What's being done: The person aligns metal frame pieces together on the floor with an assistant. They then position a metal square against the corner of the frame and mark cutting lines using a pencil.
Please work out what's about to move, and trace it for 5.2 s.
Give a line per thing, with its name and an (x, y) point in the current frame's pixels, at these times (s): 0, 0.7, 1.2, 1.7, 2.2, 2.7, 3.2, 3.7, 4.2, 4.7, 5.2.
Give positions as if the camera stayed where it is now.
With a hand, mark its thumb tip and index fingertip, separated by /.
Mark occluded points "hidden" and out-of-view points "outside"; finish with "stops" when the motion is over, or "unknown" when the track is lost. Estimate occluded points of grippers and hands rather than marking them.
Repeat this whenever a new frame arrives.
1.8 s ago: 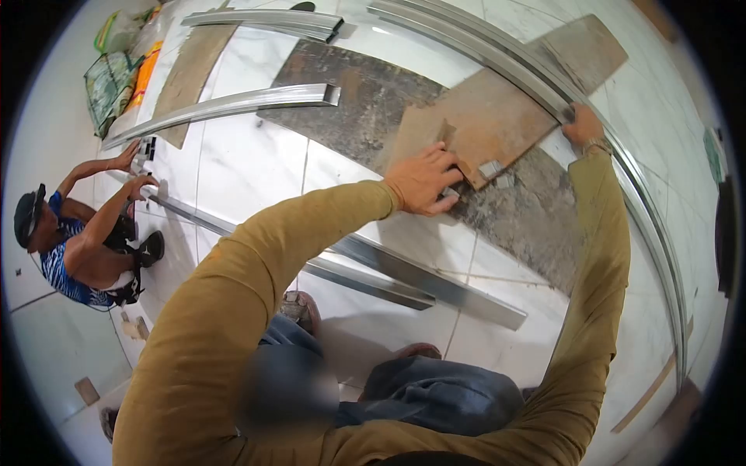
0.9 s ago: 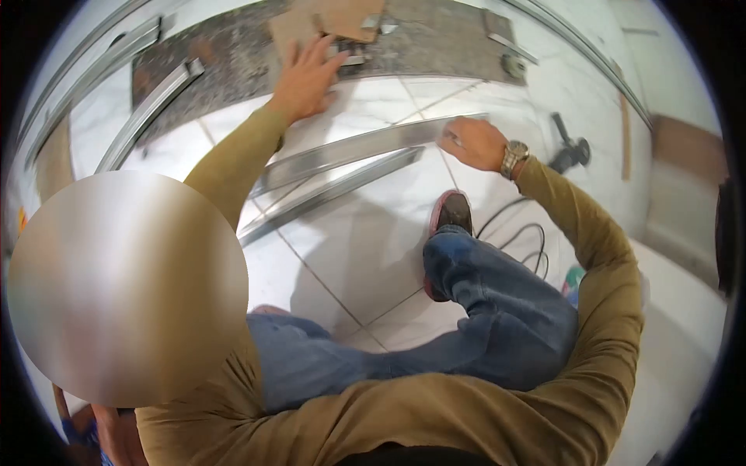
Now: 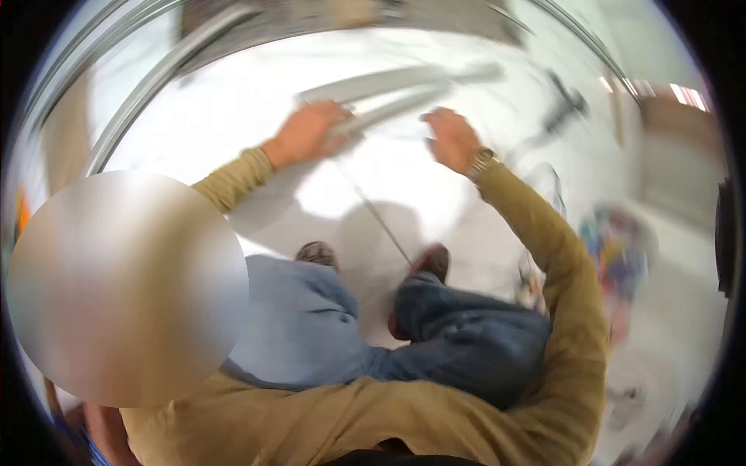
long mitered aluminum profile: (338, 130) (224, 239) (230, 263) (239, 274) (305, 239) stops
medium aluminum tube: (124, 32) (124, 32) (124, 32) (124, 32) (124, 32) (116, 35) (104, 61) (172, 84) (349, 157) (423, 144) (470, 180)
left hand: (345, 134)/(350, 113) (219, 252)/(215, 242) (229, 278)/(226, 264) (113, 172)/(94, 169) (185, 29)/(176, 23) outside (183, 41)/(194, 14) (290, 131)/(302, 114) (452, 250)/(447, 240) (464, 279)/(463, 270) (455, 304)/(455, 293)
right hand: (431, 141)/(424, 126) (417, 157)/(415, 144) (435, 192)/(437, 183) (438, 212)/(433, 194) (410, 124)/(407, 86) (391, 113)/(382, 66) (392, 116)/(380, 67) (484, 166)/(484, 142) (466, 173)/(455, 149) (421, 187)/(436, 166) (466, 236)/(475, 212)

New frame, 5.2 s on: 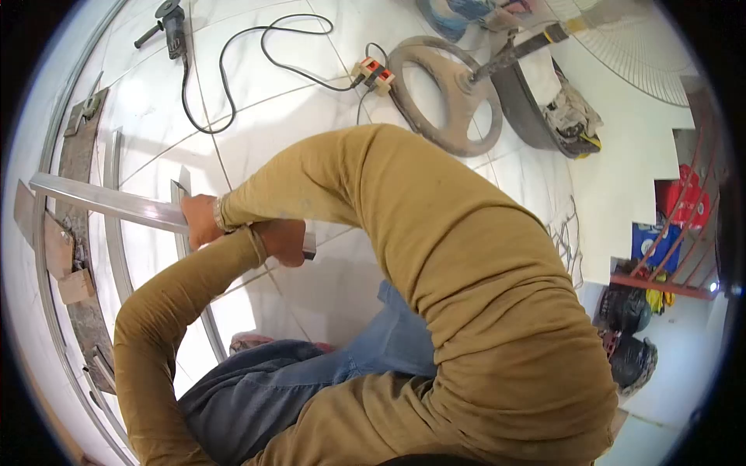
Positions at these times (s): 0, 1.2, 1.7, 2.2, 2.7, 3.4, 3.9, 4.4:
long mitered aluminum profile: (212, 332) (230, 392) (255, 386) (245, 329) (234, 323) (259, 376) (260, 372) (268, 410)
medium aluminum tube: (169, 217) (173, 225) (190, 192) (228, 133) (242, 114) (244, 152) (267, 164) (233, 193)
left hand: (288, 255)/(285, 243) (212, 337)/(199, 342) (246, 331)/(233, 334) (266, 328)/(231, 321) (246, 334)/(221, 319) (251, 350)/(244, 345) (256, 359)/(247, 349) (196, 333)/(195, 334)
right hand: (199, 250)/(194, 217) (214, 167)/(207, 162) (233, 151)/(231, 144) (242, 142)/(240, 135) (246, 140)/(246, 132) (262, 144)/(261, 141) (302, 150)/(294, 145) (287, 155)/(274, 153)

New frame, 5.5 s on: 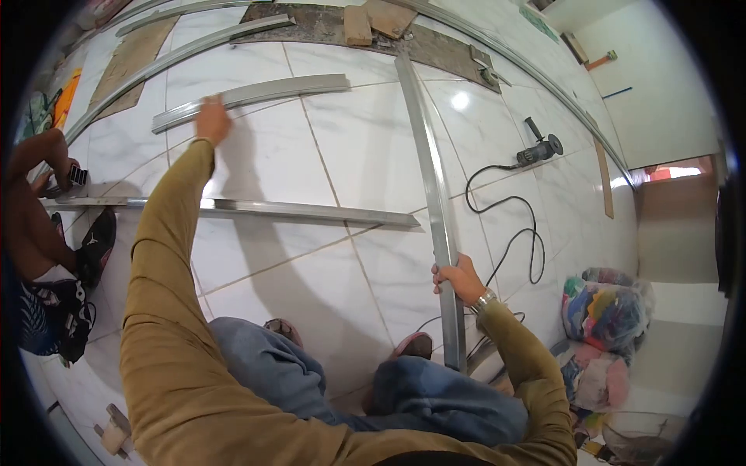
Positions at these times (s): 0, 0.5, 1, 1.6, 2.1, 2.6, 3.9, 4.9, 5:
long mitered aluminum profile: (227, 207) (227, 207) (227, 207) (227, 207) (227, 207) (227, 207) (249, 220) (256, 214) (254, 213)
medium aluminum tube: (437, 204) (399, 211) (388, 195) (383, 185) (392, 173) (398, 138) (424, 137) (425, 156) (426, 157)
left hand: (226, 116)/(224, 98) (413, 185)/(392, 174) (398, 167)/(379, 153) (398, 152)/(379, 138) (400, 187)/(379, 160) (409, 154)/(390, 132) (327, 222)/(328, 211) stops
right hand: (438, 271)/(436, 264) (389, 292)/(392, 279) (377, 289)/(378, 269) (369, 263)/(373, 253) (377, 256)/(380, 246) (382, 212)/(385, 207) (416, 185)/(428, 185) stops

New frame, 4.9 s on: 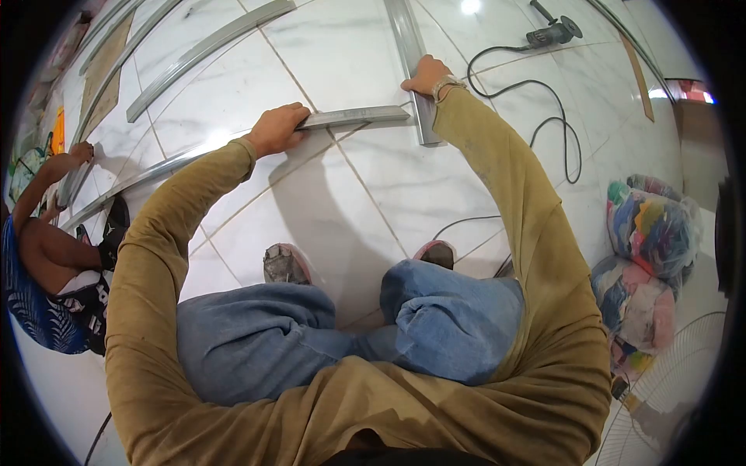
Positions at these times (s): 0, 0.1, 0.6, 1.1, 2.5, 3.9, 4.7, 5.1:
long mitered aluminum profile: (221, 144) (219, 145) (210, 149) (202, 151) (215, 165) (219, 157) (233, 150) (158, 191)
medium aluminum tube: (408, 41) (410, 42) (398, 14) (403, 9) (405, 49) (407, 60) (409, 64) (413, 76)
left hand: (302, 131)/(306, 119) (302, 131)/(305, 119) (303, 132)/(302, 122) (301, 135)/(301, 121) (282, 155)/(280, 141) (284, 151)/(282, 137) (365, 144)/(362, 125) (420, 143)/(408, 128)
right hand: (404, 79)/(425, 69) (405, 79)/(424, 72) (430, 66)/(434, 63) (405, 69)/(421, 57) (399, 64)/(412, 62) (393, 68)/(410, 60) (408, 81)/(417, 89) (411, 83)/(421, 95)

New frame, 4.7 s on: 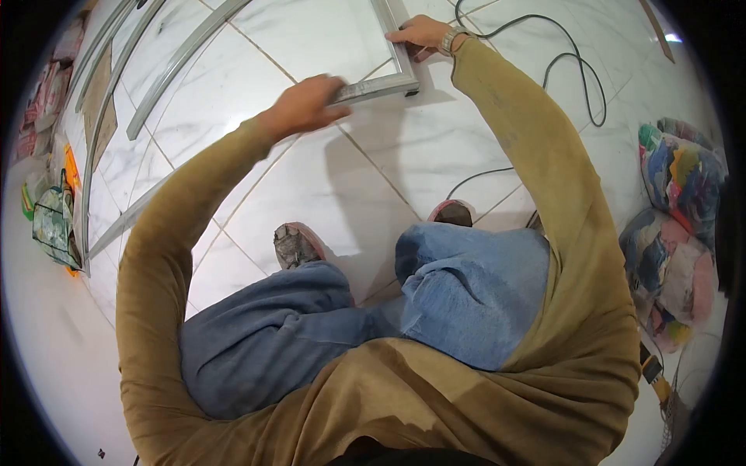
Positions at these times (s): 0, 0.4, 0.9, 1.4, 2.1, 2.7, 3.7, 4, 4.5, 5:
long mitered aluminum profile: (216, 146) (129, 218) (126, 220) (136, 209) (153, 199) (175, 214) stops
medium aluminum tube: (385, 17) (380, 30) (375, 37) (377, 40) (375, 35) outside outside stops
left hand: (345, 110)/(340, 90) (408, 97)/(393, 84) (407, 95)/(395, 84) (408, 95)/(396, 87) (410, 95)/(397, 84) (357, 106)/(350, 72) (238, 38)/(240, 23) (238, 50)/(240, 40) (204, 95)/(208, 80) (204, 101)/(206, 85)
right hand: (384, 35)/(398, 42) (386, 36)/(403, 46) (386, 37)/(403, 44) (386, 37)/(403, 41) (385, 37)/(403, 44) (380, 37)/(395, 20) (488, 74)/(499, 81) (528, 133)/(524, 139) (467, 30)/(481, 37) (475, 43)/(486, 46)

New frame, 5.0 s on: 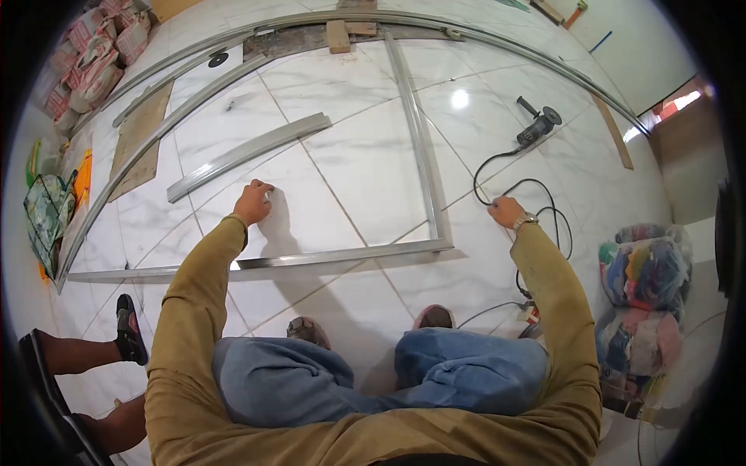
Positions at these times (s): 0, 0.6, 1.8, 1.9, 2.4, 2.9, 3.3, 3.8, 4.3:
long aluminum rail: (490, 41) (490, 41) (490, 41) (490, 41) (490, 41) (490, 41) (490, 41) (436, 1) (418, 20)
angle grinder: (537, 127) (533, 132) (521, 126) stops
tape measure: (453, 35) (453, 35) (453, 35) (453, 31) (472, 70) (477, 79) (481, 88) stops
left hand: (267, 204)/(272, 189) (324, 184)/(323, 172) (377, 83)/(367, 76) (377, 81)/(367, 75) (376, 84)/(366, 77) stops
right hand: (488, 208)/(494, 210) (512, 147)/(518, 146) (455, 43)/(461, 41) (448, 33)/(458, 33) (466, 66)/(471, 59) (441, 33)/(445, 33) (447, 36)/(448, 38) (440, 30)/(442, 25) (424, 15)/(431, 16)

